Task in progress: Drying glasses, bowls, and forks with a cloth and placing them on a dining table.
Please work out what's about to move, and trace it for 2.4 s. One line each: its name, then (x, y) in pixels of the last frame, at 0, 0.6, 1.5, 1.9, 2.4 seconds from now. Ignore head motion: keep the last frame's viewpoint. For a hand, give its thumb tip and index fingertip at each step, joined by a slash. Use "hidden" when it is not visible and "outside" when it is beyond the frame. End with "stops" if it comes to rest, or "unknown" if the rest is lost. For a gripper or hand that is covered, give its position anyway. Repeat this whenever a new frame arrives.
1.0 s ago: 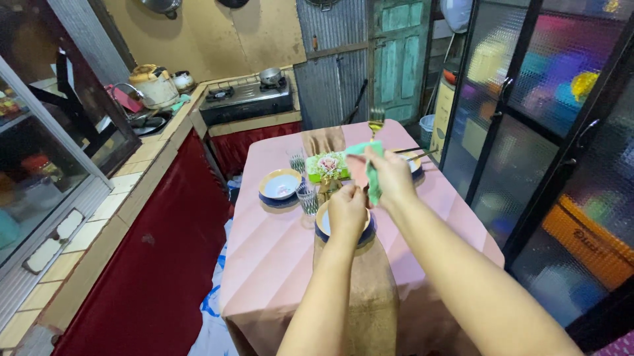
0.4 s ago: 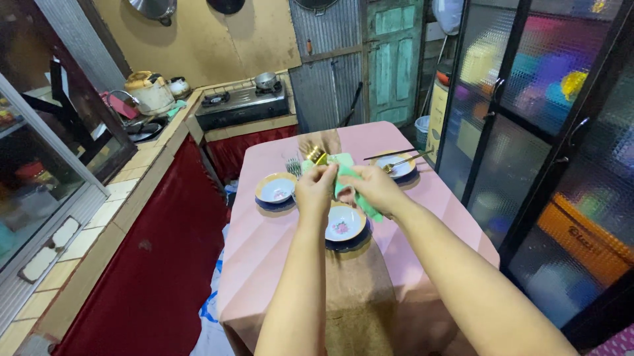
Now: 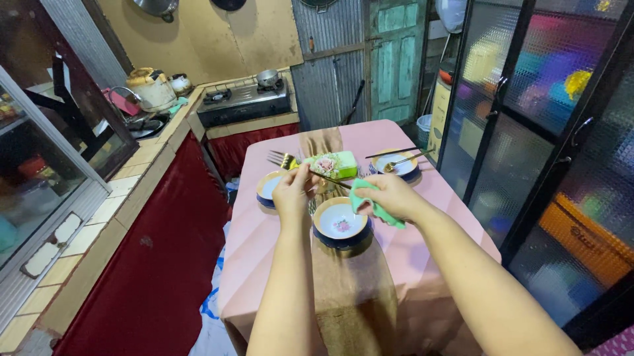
gold fork with dark handle: (311, 172) (337, 184) (337, 187) (320, 179) (325, 170)
green and pink cloth: (369, 199) (355, 184) (365, 189) (379, 182) (378, 180)
left hand: (303, 166)/(308, 168) (338, 183)/(343, 187) (343, 182)/(351, 191) (324, 177)/(331, 179) (322, 174)/(332, 176)
right hand: (358, 193)/(355, 197) (365, 174)/(358, 172) (370, 171)/(361, 168) (389, 165)/(378, 161) (392, 159)/(376, 158)

